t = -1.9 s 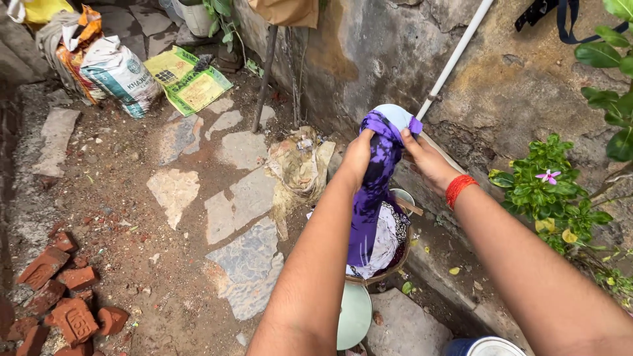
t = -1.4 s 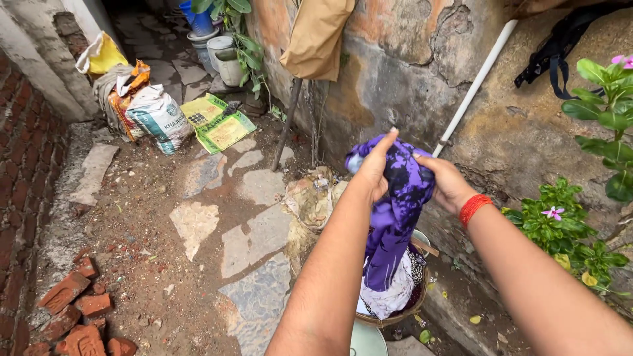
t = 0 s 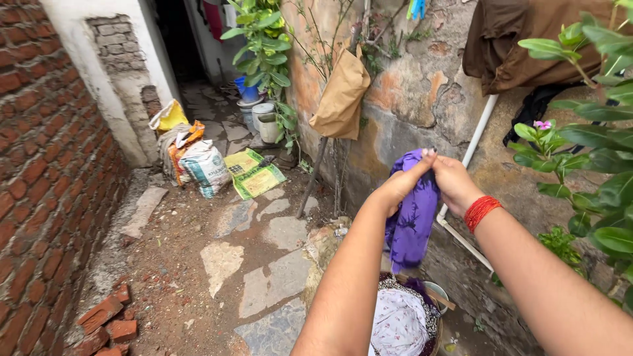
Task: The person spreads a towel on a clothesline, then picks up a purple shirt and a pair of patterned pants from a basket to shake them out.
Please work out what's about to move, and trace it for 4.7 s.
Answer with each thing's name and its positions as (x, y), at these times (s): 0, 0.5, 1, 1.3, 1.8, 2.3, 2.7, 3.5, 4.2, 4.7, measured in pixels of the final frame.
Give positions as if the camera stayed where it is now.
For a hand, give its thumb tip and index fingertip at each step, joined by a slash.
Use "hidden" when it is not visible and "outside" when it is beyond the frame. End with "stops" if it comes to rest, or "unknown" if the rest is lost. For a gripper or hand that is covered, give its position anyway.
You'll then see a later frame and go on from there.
purple and black tie-dye shirt: (411, 213) (402, 264) (387, 254) outside outside outside hidden hidden hidden hidden
left hand: (429, 155)/(432, 175) (388, 187)/(377, 180) (388, 188)/(373, 176) (451, 276)/(406, 230) (443, 184)/(483, 170) outside/(508, 238) unknown
right hand: (427, 155)/(415, 162) (414, 161)/(399, 171) (422, 188)/(401, 202) (467, 182)/(445, 210) outside unknown

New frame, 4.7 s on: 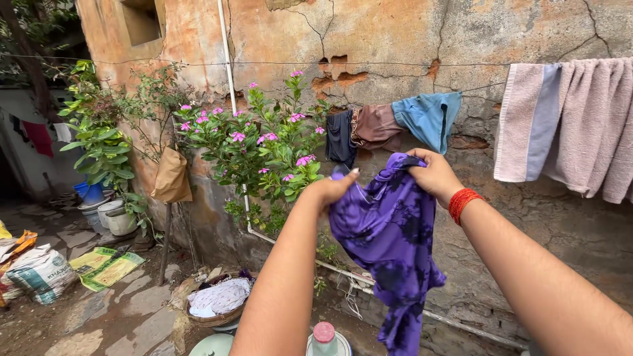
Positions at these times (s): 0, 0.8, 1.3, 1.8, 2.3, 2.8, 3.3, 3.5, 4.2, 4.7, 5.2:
purple and black tie-dye shirt: (394, 235) (389, 227) (394, 193) (421, 198) (432, 172) (413, 180) (410, 172) (415, 156) (463, 157) (472, 115) (459, 139)
left hand: (353, 171)/(346, 185) (383, 145)/(394, 154) (388, 121)/(397, 138) (429, 150)/(429, 141) (424, 100)/(430, 108) (393, 114)/(389, 117) (367, 120)/(356, 128) (364, 95)/(364, 119) (392, 118)/(394, 110) (422, 52)/(427, 41) (410, 89)/(407, 85)
right hand: (404, 167)/(399, 164) (364, 156)/(357, 139) (412, 164)/(414, 173) (417, 131)/(416, 120) (448, 154)/(443, 154) (451, 143)/(452, 155) (438, 116)/(428, 118) (446, 99)/(445, 103) (474, 99)/(487, 74) (488, 54)/(499, 27) (459, 84)/(463, 90)

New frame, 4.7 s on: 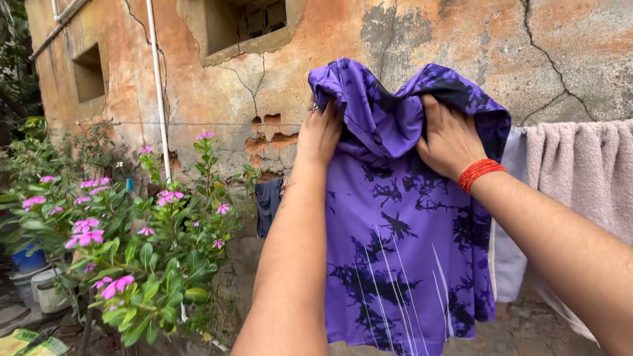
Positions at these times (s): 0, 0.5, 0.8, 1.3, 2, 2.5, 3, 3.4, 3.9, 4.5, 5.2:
purple and black tie-dye shirt: (408, 213) (400, 240) (398, 247) (408, 263) (408, 264) (411, 262) (409, 265) (403, 259) (411, 252) (401, 260) (400, 258)
left hand: (336, 123)/(342, 109) (332, 168)/(331, 162) (311, 155)/(311, 151) (365, 159)/(340, 132) (329, 163)/(337, 157) (352, 177)/(311, 159) (366, 168)/(352, 164) (338, 135)/(329, 145) (357, 158)/(332, 146) (348, 167)/(349, 175) (354, 169)/(343, 182)
right hand: (415, 130)/(425, 93) (391, 165)/(402, 170) (389, 178)/(401, 174) (390, 172)/(407, 181) (389, 175)/(403, 182) (392, 174)/(401, 176) (392, 172)/(403, 177) (391, 175)/(405, 180) (390, 180)/(401, 182) (397, 180)/(408, 182) (399, 169)/(407, 171)

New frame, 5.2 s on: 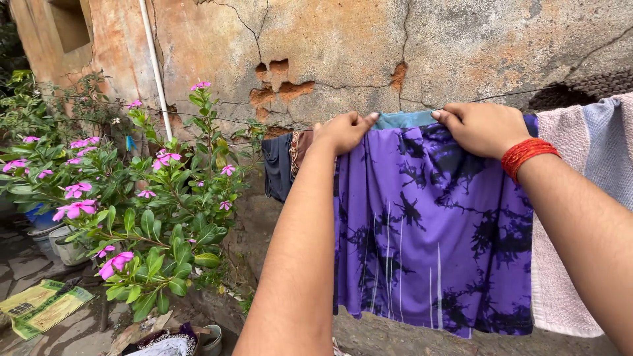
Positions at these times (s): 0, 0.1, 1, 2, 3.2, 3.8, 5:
purple and black tie-dye shirt: (430, 222) (433, 222) (437, 222) (437, 215) (418, 194) (422, 191) (428, 203)
left hand: (377, 116)/(361, 133) (390, 130)/(366, 140) (397, 130)/(372, 133) (421, 104)/(407, 103) (392, 100)/(383, 97) (396, 89)/(389, 92) (403, 97)/(387, 99)
right hand: (438, 114)/(444, 117) (434, 109)/(444, 113) (436, 119)/(445, 120) (446, 100)/(452, 103) (495, 105)/(520, 98) (478, 116)/(545, 105) (507, 110)/(532, 114)

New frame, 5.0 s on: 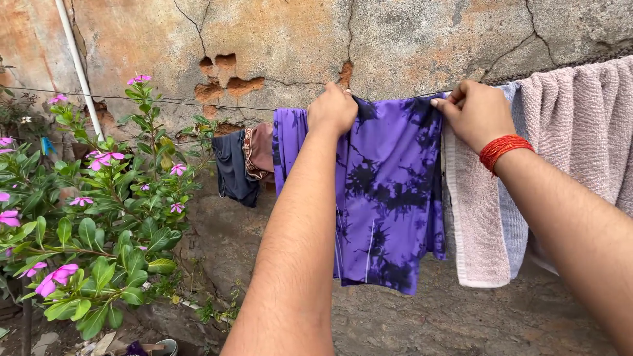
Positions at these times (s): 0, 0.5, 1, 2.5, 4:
purple and black tie-dye shirt: (376, 188) (372, 184) (375, 189) (392, 182) (376, 166)
left hand: (347, 91)/(333, 94) (347, 97)/(336, 97) (350, 96)/(336, 96) (357, 104)/(350, 107) (350, 79)/(339, 87)
right hand: (434, 102)/(453, 105) (444, 87)/(454, 94) (425, 117)/(434, 132) (463, 65)/(475, 73) (473, 46)/(457, 36)

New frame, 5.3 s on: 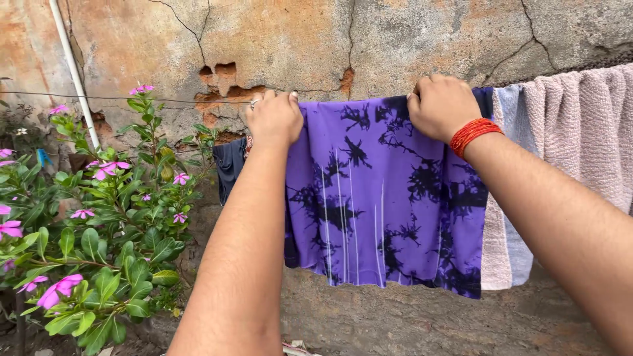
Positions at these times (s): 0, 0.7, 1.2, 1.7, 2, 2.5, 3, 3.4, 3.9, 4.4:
purple and black tie-dye shirt: (381, 193) (363, 187) (341, 185) (338, 179) (309, 181) (294, 185) (298, 178) stops
pink towel with blue stripes: (569, 158) (569, 158) (569, 158) (483, 187) (522, 160) (534, 178) (565, 179) (586, 179) (616, 177) (632, 179)
left hand: (292, 93)/(284, 98) (237, 98)/(233, 98) (243, 95)/(241, 95) (274, 95)/(263, 89) (386, 94)/(388, 79) (391, 98)/(385, 100) (416, 99)/(411, 101) (431, 97)/(423, 93) (489, 102)/(476, 95) (528, 113)/(526, 92)
right hand: (410, 96)/(423, 94) (338, 108)/(346, 102) (302, 106)/(307, 99) (436, 97)/(437, 94) (412, 105)/(410, 105) (504, 83)/(506, 88) (484, 89)/(479, 88) (516, 91)/(527, 96) (562, 86)/(558, 84) (569, 103)/(557, 92)

